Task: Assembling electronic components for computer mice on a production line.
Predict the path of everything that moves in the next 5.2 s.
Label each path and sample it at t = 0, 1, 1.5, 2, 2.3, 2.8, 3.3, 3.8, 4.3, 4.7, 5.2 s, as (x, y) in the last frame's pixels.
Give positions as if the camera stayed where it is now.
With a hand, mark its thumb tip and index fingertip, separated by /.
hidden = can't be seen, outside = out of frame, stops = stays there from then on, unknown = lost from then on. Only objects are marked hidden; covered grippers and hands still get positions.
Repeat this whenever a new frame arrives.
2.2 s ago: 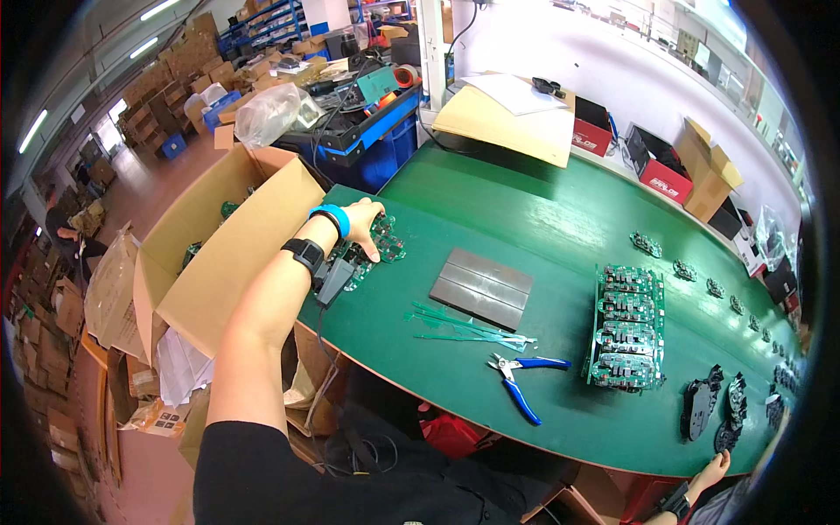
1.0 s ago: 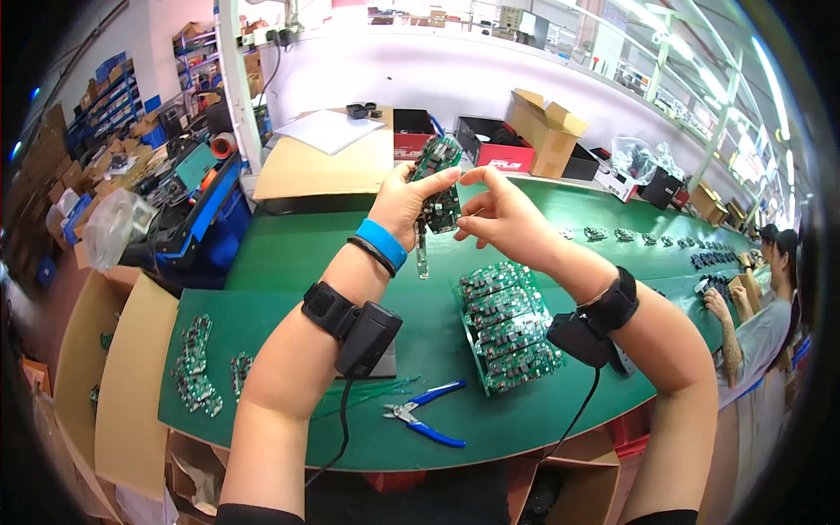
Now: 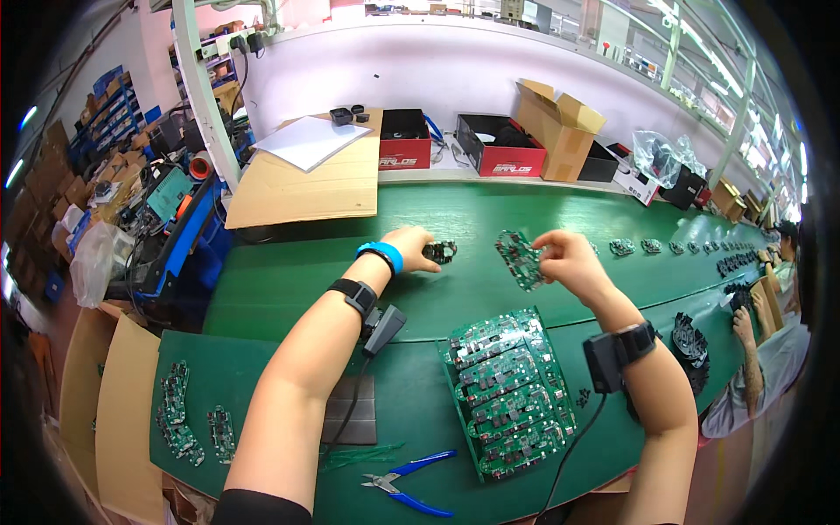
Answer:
green mouse circuit board: (442, 251) (471, 263) (498, 262) stops
green mouse circuit board: hidden hidden (407, 270) (371, 244) (372, 264) (425, 265) stops
green mouse circuit board: (520, 259) (588, 327) (575, 336) (573, 338) (574, 338) (577, 337) (528, 270) (331, 259) (356, 287) stops
black plastic mouse base: (651, 385) (651, 385) (651, 385) (651, 385) (651, 385) (651, 385) (651, 385) (651, 385) (651, 385) (652, 374) (535, 487)
left hand: (437, 269)/(424, 247) (452, 260)/(464, 233) (411, 283)/(403, 245) (372, 232)/(369, 236) (368, 251)/(334, 262) (440, 256)/(428, 238) (516, 273)/(506, 236) (317, 247)/(299, 244) (395, 420)/(402, 393) outside/(523, 524) (531, 504)/(538, 482)
right hand: (545, 267)/(535, 250) (602, 343)/(602, 319) (592, 351)/(591, 328) (589, 352)/(588, 330) (592, 352)/(591, 328) (596, 351)/(594, 328) (605, 347)/(601, 323) (576, 354)/(570, 351) (675, 364)/(678, 356) (639, 394)/(665, 359) (593, 418)/(591, 407)

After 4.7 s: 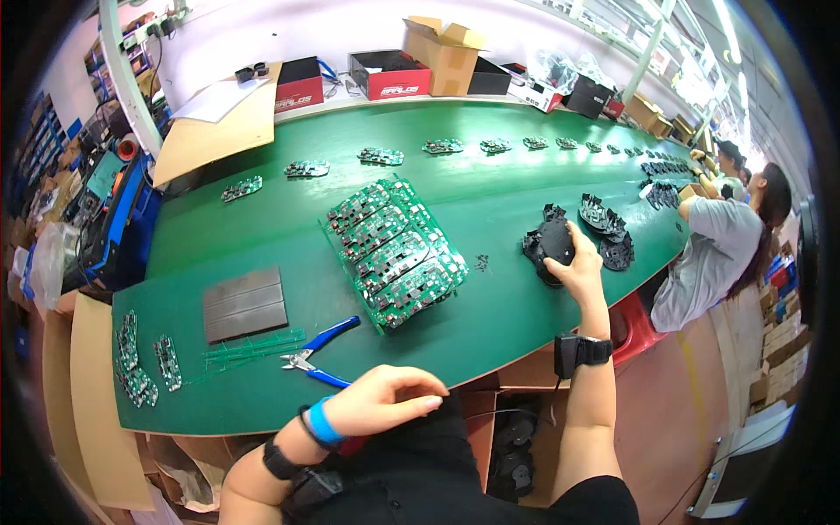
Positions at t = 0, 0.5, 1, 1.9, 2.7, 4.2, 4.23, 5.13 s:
black plastic mouse base: (555, 241) (448, 351) (447, 357) (443, 348) (452, 343) (611, 251) (611, 250) (604, 252)
black plastic mouse base: hidden (556, 235) (556, 235) (556, 235) (556, 235) (556, 235) (556, 235) (468, 344)
left hand: (438, 402)/(446, 392) (447, 368)/(455, 351) (447, 380)/(450, 349) (452, 379)/(454, 346) (460, 377)/(461, 350) (459, 375)/(466, 371) (460, 375)/(466, 371) (473, 350)/(479, 326)
right hand: (548, 263)/(567, 228) (496, 282)/(492, 272) (491, 250)/(494, 247) (465, 370)/(466, 367) (465, 369)/(488, 321) (613, 219)/(621, 217) (614, 219)/(622, 217) (471, 382)/(490, 307)

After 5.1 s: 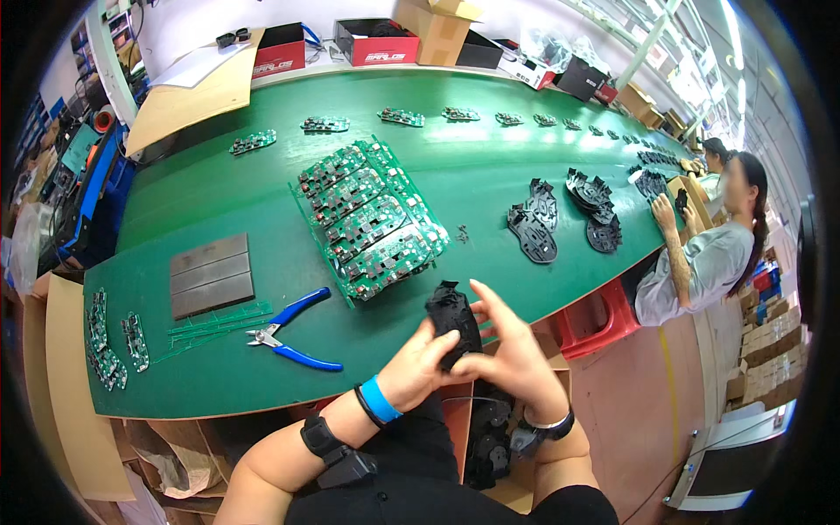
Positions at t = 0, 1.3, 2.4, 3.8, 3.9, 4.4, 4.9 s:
black plastic mouse base: (453, 324) (437, 332) (435, 325) (450, 318) (521, 255) (605, 214) (602, 219)
left hand: (458, 331)/(465, 304) (439, 359)/(431, 311) (445, 359)/(443, 320) (453, 355)/(446, 320) (444, 356)/(443, 327) (441, 355)/(448, 351) unknown
right hand: (454, 365)/(477, 285) (469, 224)/(467, 216) (461, 349)/(458, 344) (473, 336)/(493, 283) (534, 276)/(551, 240) (611, 220)/(623, 219) (544, 237)/(555, 241)

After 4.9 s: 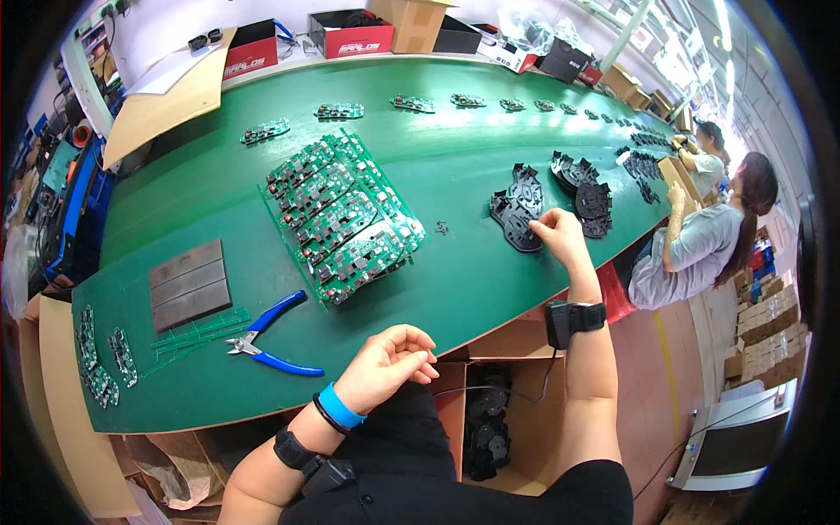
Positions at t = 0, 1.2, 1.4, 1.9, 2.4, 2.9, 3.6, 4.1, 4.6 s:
black plastic mouse base: (517, 223) (410, 332) (413, 329) (412, 328) (412, 326) (413, 326) (414, 326) (421, 325) (428, 323)
right hand: (530, 223)/(542, 227) (447, 220)/(441, 212) (456, 209)/(454, 203) (455, 345)/(452, 339) (450, 348)/(450, 343) (451, 348)/(450, 342) (450, 350)/(449, 343) (446, 352)/(464, 293) (453, 341)/(471, 290)

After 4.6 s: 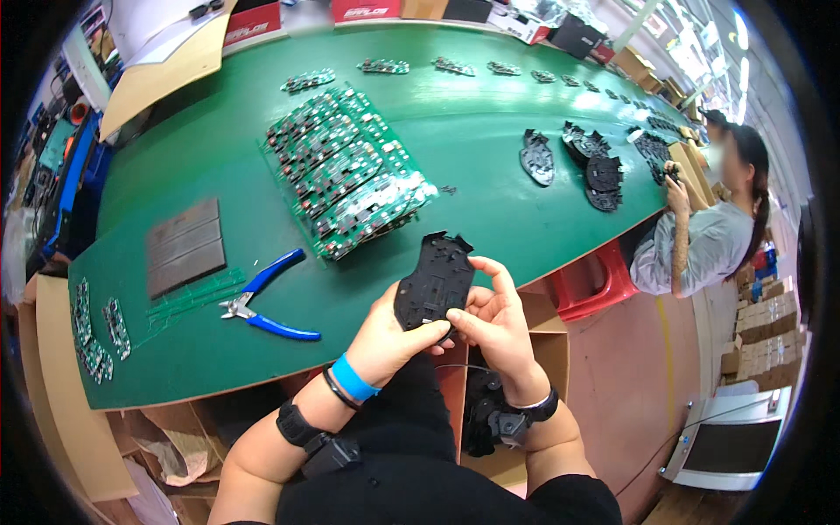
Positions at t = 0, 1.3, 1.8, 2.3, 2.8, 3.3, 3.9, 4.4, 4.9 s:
black plastic mouse base: (434, 282) (601, 144) stops
black plastic mouse base: (537, 157) (532, 170) (431, 295) (421, 285) (423, 277) (418, 281) (428, 282) (433, 281) (435, 284)
left hand: (449, 321)/(442, 284) (436, 317)/(444, 307) (443, 311)/(444, 285) (424, 306)/(428, 276) (438, 314)/(437, 273) (437, 315)/(435, 273) (446, 318)/(442, 279) stops
right hand: (459, 307)/(479, 253) (528, 150)/(538, 135) (468, 225)/(472, 219) (459, 184)/(464, 183) (456, 306)/(459, 303) (453, 308)/(455, 307) (451, 310)/(474, 249) (452, 310)/(467, 252) (453, 309)/(466, 255)

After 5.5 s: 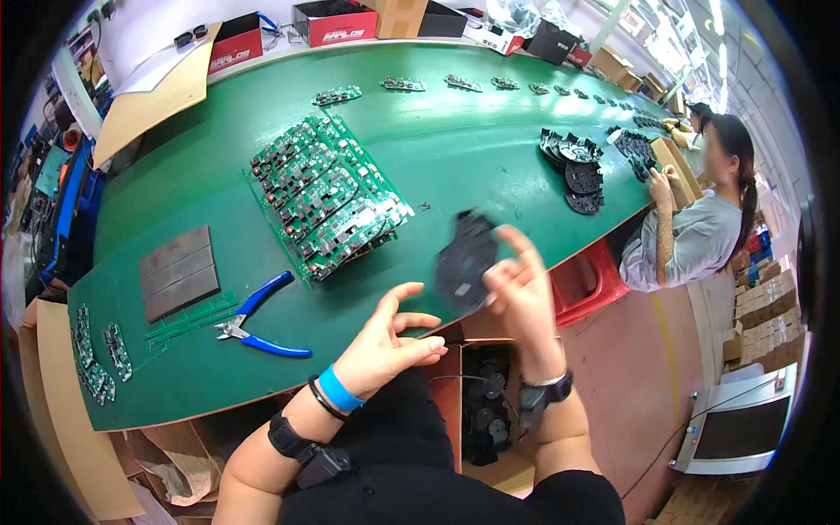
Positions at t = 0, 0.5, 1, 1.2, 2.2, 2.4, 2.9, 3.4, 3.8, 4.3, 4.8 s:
black plastic mouse base: (467, 261) (584, 190) stops
bunch of green circuit boards: (94, 374) (94, 374) (94, 374) (100, 365) (114, 345) (97, 336) (80, 326) (130, 223) (139, 209) (195, 157) (213, 134)
green mouse circuit board: hidden hidden hidden hidden hidden hidden (97, 334) (179, 236) (204, 167) (361, 86) (321, 112)
left hand: (435, 337)/(430, 299) (345, 357)/(358, 339) (172, 353)/(179, 348) (88, 342)/(93, 339) (112, 321)/(93, 312) (99, 317)/(89, 306) (63, 303)/(69, 304) (138, 187)/(131, 189) (142, 176)/(136, 179) (192, 135)/(189, 141) (198, 122)/(204, 129)
right hand: (489, 273)/(501, 234) (583, 200)/(602, 203) (591, 209)/(604, 205) (579, 210)/(578, 204) (492, 234)/(488, 232) (493, 238)/(489, 238) (530, 197)/(525, 187) (180, 261)/(193, 200) (247, 161)/(234, 125) (384, 71)/(372, 70) (347, 102)/(340, 94)

